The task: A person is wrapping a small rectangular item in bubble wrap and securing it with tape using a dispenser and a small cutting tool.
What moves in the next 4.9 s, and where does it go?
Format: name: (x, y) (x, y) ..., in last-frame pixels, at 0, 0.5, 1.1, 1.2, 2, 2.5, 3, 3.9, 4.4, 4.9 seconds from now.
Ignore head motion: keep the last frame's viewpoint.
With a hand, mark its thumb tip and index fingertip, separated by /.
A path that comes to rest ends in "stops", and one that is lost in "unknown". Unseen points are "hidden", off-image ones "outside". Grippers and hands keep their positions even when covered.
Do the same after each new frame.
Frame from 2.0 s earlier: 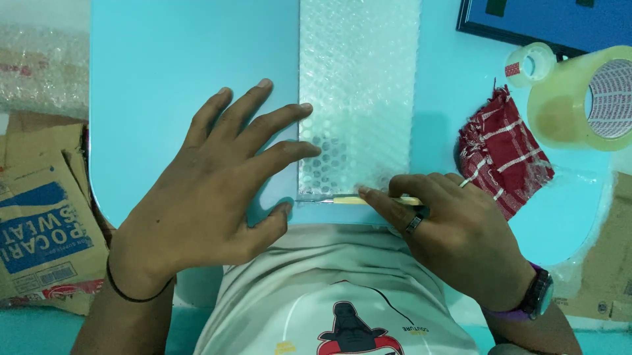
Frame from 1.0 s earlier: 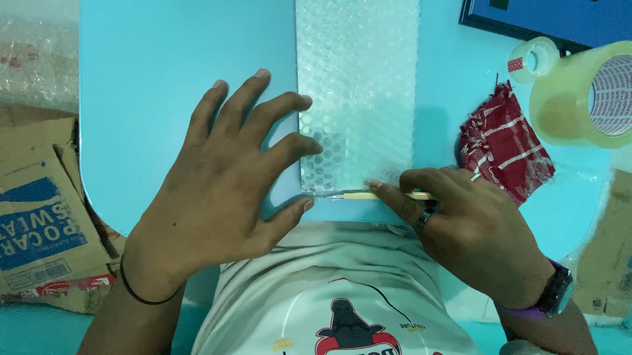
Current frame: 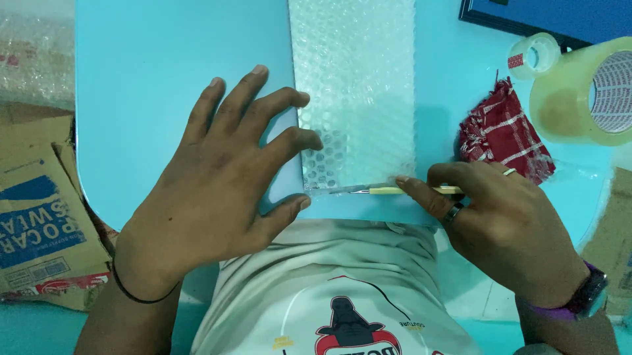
yellow utility knife: (415, 190) (431, 187) (447, 187) (451, 186) (470, 180) (490, 181) (504, 186) (498, 153) (495, 149) (495, 148)
left hand: (299, 201)/(309, 145) (299, 202)/(309, 146) (295, 203)/(307, 148) (295, 203)/(306, 148) (297, 205)/(307, 146) (299, 204)/(307, 146) (293, 207)/(306, 147) (385, 223)/(401, 208) (364, 230)/(384, 208) (370, 221)/(392, 196)
right hand: (412, 198)/(439, 197) (431, 198)/(457, 198) (456, 207)/(436, 179) (458, 205)/(442, 181) (479, 201)/(462, 171) (508, 207)/(482, 171) (524, 211)/(500, 176) (497, 186)/(499, 155) (493, 180)/(496, 149) (492, 179)/(497, 148)

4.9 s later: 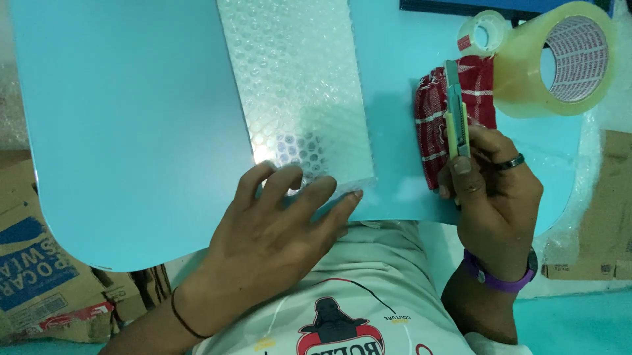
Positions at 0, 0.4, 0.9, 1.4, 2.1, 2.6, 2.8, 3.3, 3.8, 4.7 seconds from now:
bubble-wrapped rectangular item: (298, 79) (292, 86) (292, 90) (291, 75) stops
left hand: (333, 217)/(350, 190) (309, 235)/(320, 216) (304, 242)/(307, 233) (260, 263)/(258, 265) (240, 231)/(238, 203) (241, 229)/(243, 218) (241, 235)/(241, 220) (251, 240)/(255, 221) (267, 230)/(279, 210) (194, 217)/(204, 197)

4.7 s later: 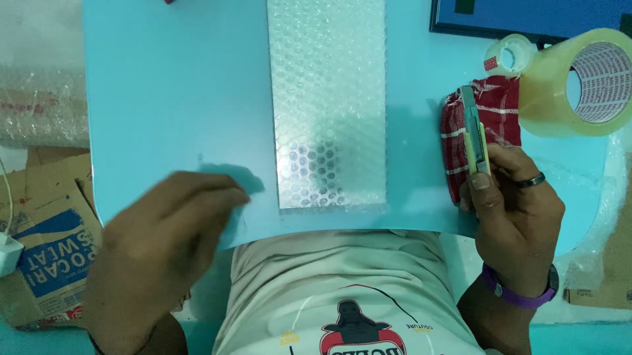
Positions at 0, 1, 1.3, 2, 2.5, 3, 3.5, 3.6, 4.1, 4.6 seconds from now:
bubble-wrapped rectangular item: (329, 97) (329, 97) (329, 97) (329, 97) (329, 97) (336, 84) (326, 81) (325, 80) (329, 83) (321, 80)
yellow utility knife: (476, 148) (471, 150) (472, 149) (509, 155) (438, 192) (457, 163) (596, 164) (597, 160) (503, 156) outside
thin bubble wrap strip: (334, 210) (334, 210) (334, 210) (334, 210) (334, 210) (387, 216) (403, 191) (406, 186) (388, 207) (573, 192)
left hand: (228, 221)/(239, 202) (291, 245)/(274, 201) (287, 242)/(288, 213) (326, 264)/(333, 255) (304, 202)/(313, 194) (403, 261)/(407, 253) (262, 196)/(264, 173) (259, 196)/(265, 182) (320, 236)/(331, 222) (332, 222)/(355, 174)
right hand: (475, 177)/(477, 148) (471, 175)/(472, 147) (471, 175)/(471, 147) (502, 183)/(500, 149) (375, 229)/(421, 220) (406, 248)/(427, 218) (446, 194)/(506, 201) (446, 186)/(503, 195) (395, 220)/(434, 204) (600, 181)/outside

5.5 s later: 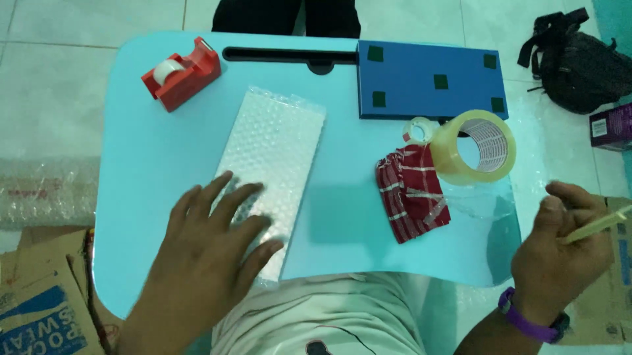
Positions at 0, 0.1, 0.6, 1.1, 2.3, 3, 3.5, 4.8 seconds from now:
bubble-wrapped rectangular item: (269, 179) (269, 179) (254, 195) (252, 175) (301, 126) (296, 137) (293, 133) (300, 139)
yellow utility knife: (602, 223) (602, 237) (618, 268) (509, 209) (384, 202) (353, 209) (358, 207) (343, 214)
left hand: (280, 250)/(268, 229) (301, 242)/(280, 196) (240, 271)/(272, 221) (294, 208)/(282, 146) (291, 211)/(312, 165) (276, 238)/(307, 181) (282, 219)/(305, 177) (275, 226)/(303, 170)
right hand: (550, 194)/(552, 225) (561, 200)/(561, 212) (598, 222)/(598, 244) (519, 219)/(504, 214) (411, 223)/(393, 193) (370, 219)/(350, 201) (376, 219)/(354, 199) (363, 224)/(337, 207)

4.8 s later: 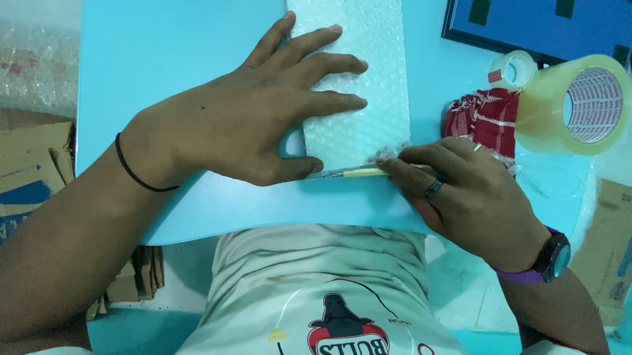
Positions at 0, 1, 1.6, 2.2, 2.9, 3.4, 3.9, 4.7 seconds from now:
yellow utility knife: (383, 171) (383, 166) (392, 165) (412, 162) (434, 162) (459, 159) (477, 159) (508, 172)
left hand: (302, 170)/(353, 106) (299, 169)/(356, 102) (307, 168)/(354, 103) (306, 166)/(353, 102) (302, 167)/(349, 102) (300, 167)/(344, 102) (300, 164)/(343, 101) (301, 179)/(347, 119)
right hand: (403, 186)/(381, 161) (412, 180)/(382, 151) (423, 184)/(394, 152) (441, 186)/(411, 149) (467, 182)/(438, 147) (493, 181)/(460, 144) (509, 174)/(485, 148) (524, 194)/(518, 166)

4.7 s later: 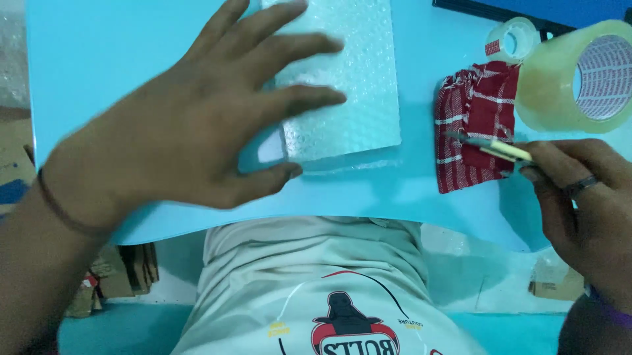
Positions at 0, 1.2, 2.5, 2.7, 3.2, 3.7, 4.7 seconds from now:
bubble-wrapped rectangular item: (334, 51) (372, 42) (334, 112) (346, 152) (330, 142) stops
yellow utility knife: (518, 155) (489, 24) (471, 72) (470, 69) (456, 56) (473, 68) (554, 95)
left hand: (289, 172)/(334, 103) (234, 197)/(263, 190) (385, 194)/(378, 102) (376, 208)/(397, 148) (327, 133)/(298, 43) (245, 57)/(254, 31) (248, 42)/(243, 7)
right hand: (536, 178)/(530, 148) (501, 51)/outside (536, 134)/(535, 109) (513, 133)/(510, 104) (455, 91)/(465, 51) (481, 80)/(491, 61) (551, 115)/(559, 94)

